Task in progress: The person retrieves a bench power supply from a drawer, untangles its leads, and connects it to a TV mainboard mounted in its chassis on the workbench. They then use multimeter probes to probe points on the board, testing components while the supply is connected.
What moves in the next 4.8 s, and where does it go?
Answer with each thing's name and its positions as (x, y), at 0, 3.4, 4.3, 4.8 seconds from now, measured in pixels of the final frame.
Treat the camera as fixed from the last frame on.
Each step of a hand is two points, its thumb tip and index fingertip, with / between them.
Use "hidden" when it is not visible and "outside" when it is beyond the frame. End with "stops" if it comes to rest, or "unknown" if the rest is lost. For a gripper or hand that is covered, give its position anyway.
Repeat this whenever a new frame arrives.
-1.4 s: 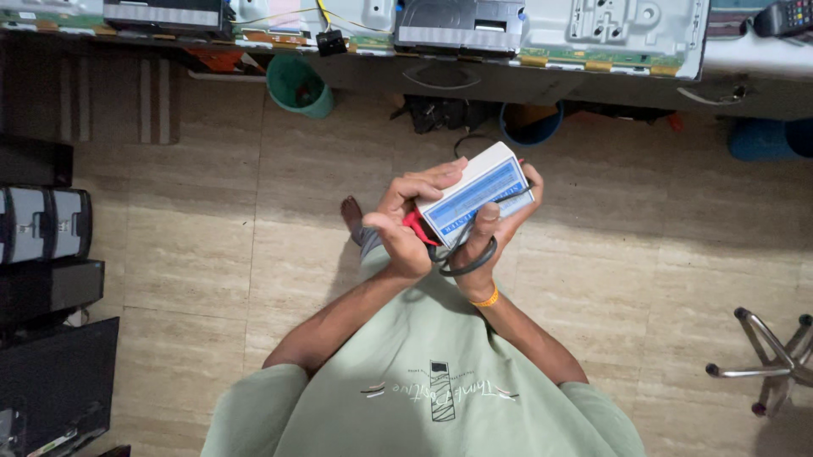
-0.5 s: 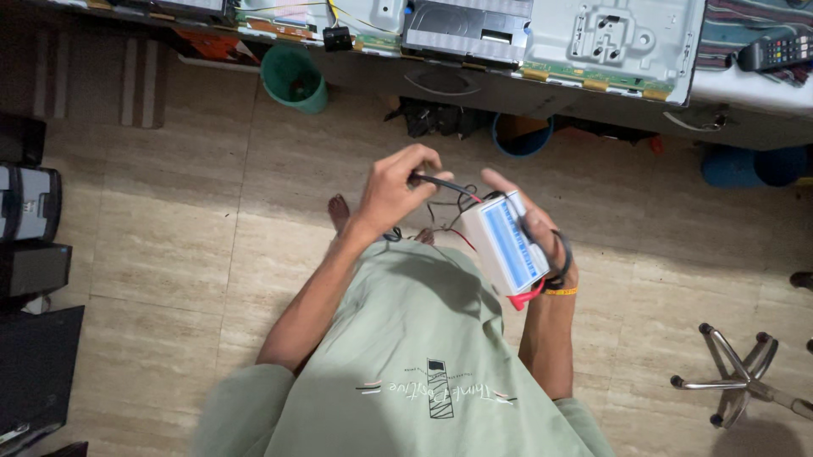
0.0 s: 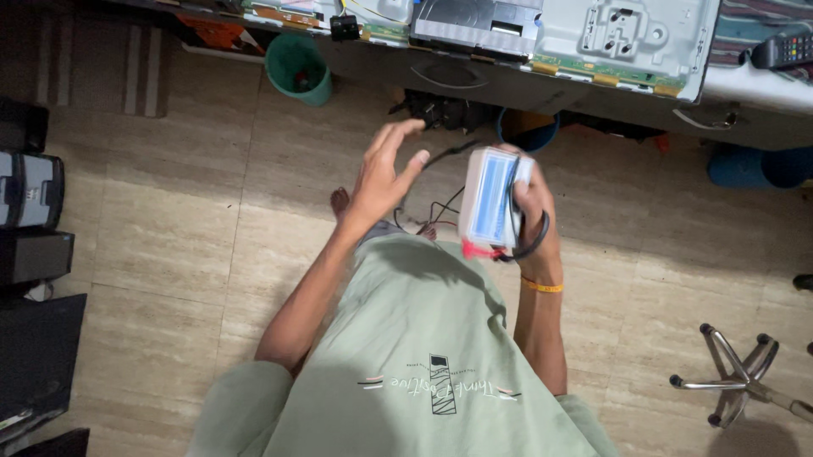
white and blue LED tester box: (495, 199) outside outside outside
test probe with red lead: (440, 225) outside (39, 175) (109, 146)
test probe with black lead: hidden (85, 189) (126, 142) (191, 113)
black power cord with plug: (536, 241) (724, 58) (648, 146) (620, 178)
left hand: (426, 157)/(422, 125) outside outside/(5, 151) (74, 80)/(120, 99)
right hand: (520, 186)/(504, 150) outside unknown

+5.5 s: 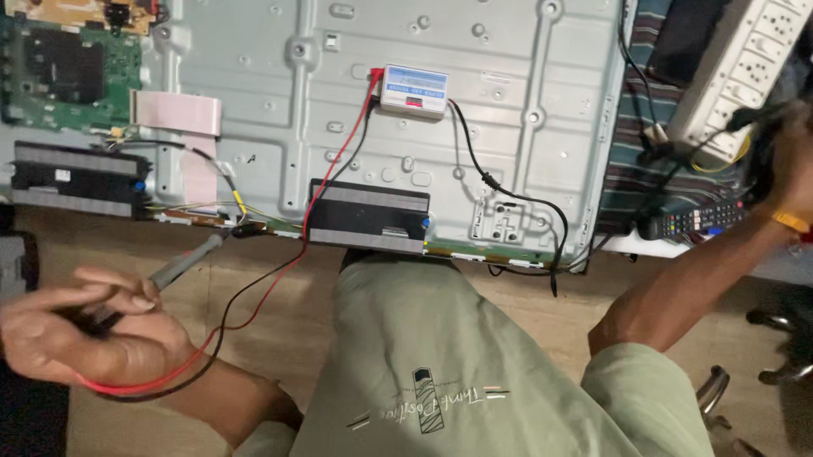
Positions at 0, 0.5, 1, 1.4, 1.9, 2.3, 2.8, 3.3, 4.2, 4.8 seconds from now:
test probe with red lead: (127, 305) (299, 172) (250, 172) (213, 139) (141, 171) (148, 169) (154, 163) (206, 178) (189, 288) (111, 230)
test probe with black lead: (180, 267) (242, 172) (194, 131) (171, 126) (128, 154) (130, 154) (139, 145) (182, 167) (118, 187) (80, 199)
black power cord with plug: (584, 254) (568, 240) stops
small orange wire connector: (189, 10) (189, 10) (189, 10) (189, 10) (217, 19) (214, 22) (208, 22) (212, 22) (228, 19) (222, 17)
left hand: (39, 329)/(92, 303) (435, 235)/(424, 207) (302, 201)/(290, 170) (264, 185)/(253, 158) (181, 205)/(164, 189) (183, 212)/(165, 195) (183, 202)/(171, 185) (212, 209)/(211, 195) (202, 288)/(195, 281) (143, 233)/(123, 216)
right hand: (754, 119)/(774, 91) (386, 196)/(386, 149) (310, 167)/(312, 146) (336, 123)/(339, 111) (280, 38)/(280, 29) (279, 50)/(281, 35) (272, 56)/(273, 43) (279, 51)/(286, 49) (306, 30)/(306, 28) (298, 28)/(295, 30)

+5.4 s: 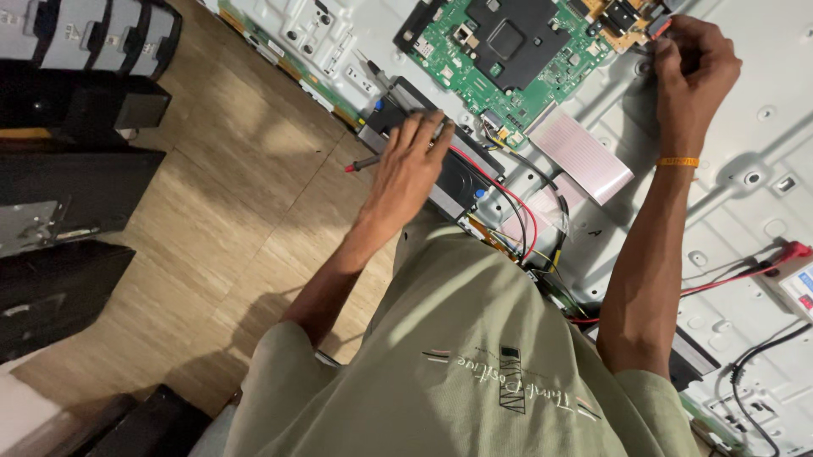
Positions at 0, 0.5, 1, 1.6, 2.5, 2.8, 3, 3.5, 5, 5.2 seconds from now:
test probe with black lead: (396, 96) (404, 89) (414, 80) stops
small orange wire connector: (661, 29) (669, 26) (714, 18) (719, 16) (714, 22) (703, 65) (687, 74) (664, 82) stops
left hand: (435, 157)/(447, 124) (601, 111)/(619, 92) unknown
right hand: (670, 52)/(672, 25) (662, 33)/(668, 34) (654, 19)/(663, 21) (654, 15)/(665, 22) (672, 16)/(674, 17) (672, 58)/(667, 47) (649, 70)/(652, 63) (629, 83)/(637, 76) (634, 87)/(643, 87) (634, 85)/(642, 88)

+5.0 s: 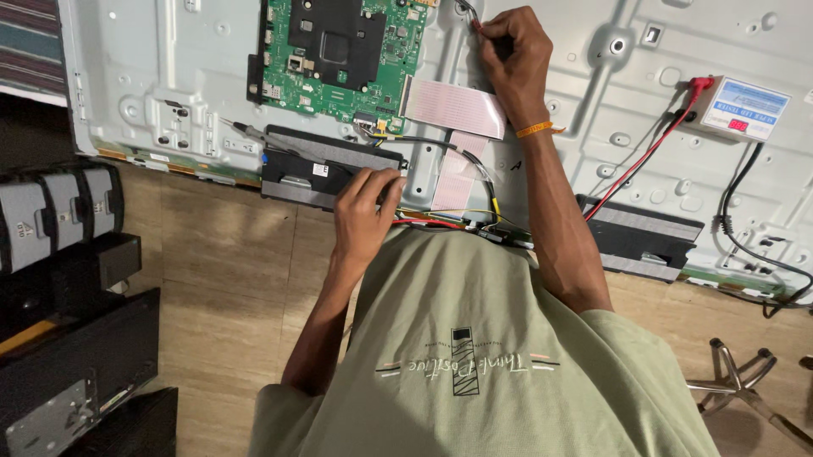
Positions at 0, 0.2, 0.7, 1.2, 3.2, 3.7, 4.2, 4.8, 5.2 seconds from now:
test probe with red lead: hidden hidden hidden hidden (379, 203) (382, 200) (388, 194) (573, 229) (533, 209)
test probe with black lead: (276, 143) (276, 143) (276, 143) (276, 143) hidden hidden (420, 119) (588, 132) (559, 174)
small orange wire connector: (479, 25) (479, 27) (479, 24) (485, 25) hidden hidden hidden hidden outside
left hand: (400, 182)/(397, 174) (393, 202)/(387, 201) (378, 230)/(361, 214) (387, 221)/(384, 209) (372, 184)/(366, 168) unknown
right hand: (485, 37)/(490, 33) (484, 35)/(491, 34) (488, 31)/(498, 24) (498, 30)/(501, 21) (452, 230)/(450, 223) (484, 265)/(482, 258) (433, 249)/(430, 184) (582, 165)/(586, 142) (562, 192)/(554, 162)

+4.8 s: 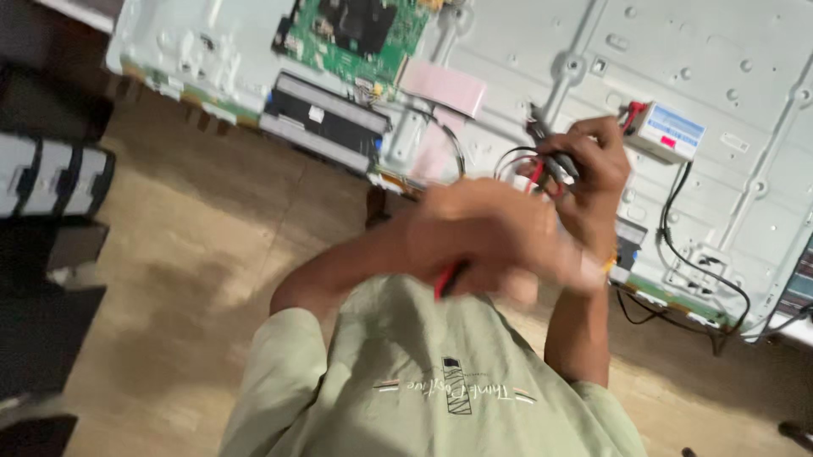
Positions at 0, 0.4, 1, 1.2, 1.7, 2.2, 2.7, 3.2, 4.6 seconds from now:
test probe with red lead: (531, 182) (501, 166) (437, 120) (477, 84) outside outside (463, 63) (346, 31) (428, 60)
test probe with black lead: (553, 149) (525, 170) (549, 173) (609, 190) (541, 60) (454, 68) (510, 47) (518, 42) (504, 54)
small orange wire connector: hidden (472, 0) (472, 0) (472, 0) (472, 0) (472, 0) (472, 0) (472, 0) (476, 51)
left hand: (532, 303)/(570, 268) (415, 296)/(449, 270) (495, 157)/(538, 91) (543, 111)/(580, 32) outside outside (475, 68)/(482, 44) (337, 31)/(347, 22) (434, 64)/(435, 50)
right hand: (546, 169)/(548, 144) (529, 192)/(523, 159) (531, 175)/(548, 172) (596, 168)/(619, 188) (467, 100)/(510, 73) (428, 84)/(442, 68) (474, 89)/(488, 65) (504, 74)/(511, 58) (484, 64)/(496, 57)

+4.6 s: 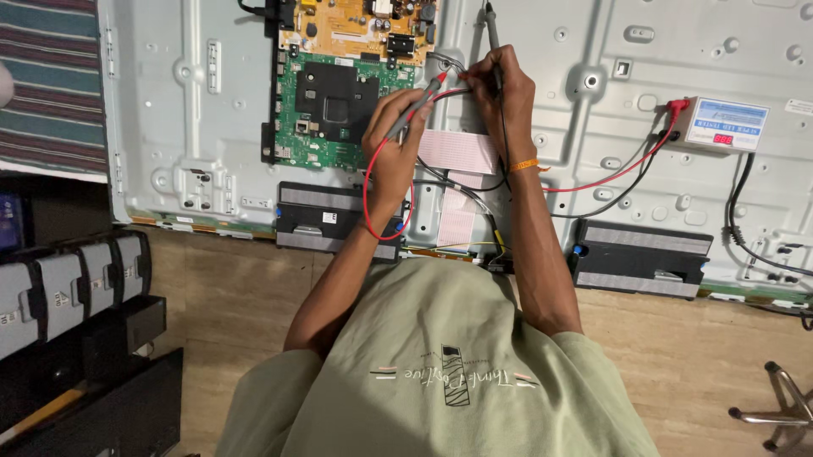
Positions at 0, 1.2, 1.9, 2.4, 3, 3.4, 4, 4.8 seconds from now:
test probe with red lead: (414, 107) (427, 119) (426, 117) (445, 92) stops
test probe with black lead: (494, 53) (489, 79) (490, 84) (491, 85) (494, 89) (496, 87) (538, 86) (529, 85)
left hand: (422, 110)/(419, 94) (436, 122)/(429, 108) (438, 119)/(432, 103) (453, 98)/(449, 83) (457, 91)/(452, 78) stops
right hand: (475, 76)/(487, 69) (466, 93)/(482, 92) (467, 89)/(487, 91) (467, 91)/(486, 86) (469, 86)/(483, 82) (475, 88)/(486, 82) (544, 84)/(536, 73) (532, 79)/(527, 80)

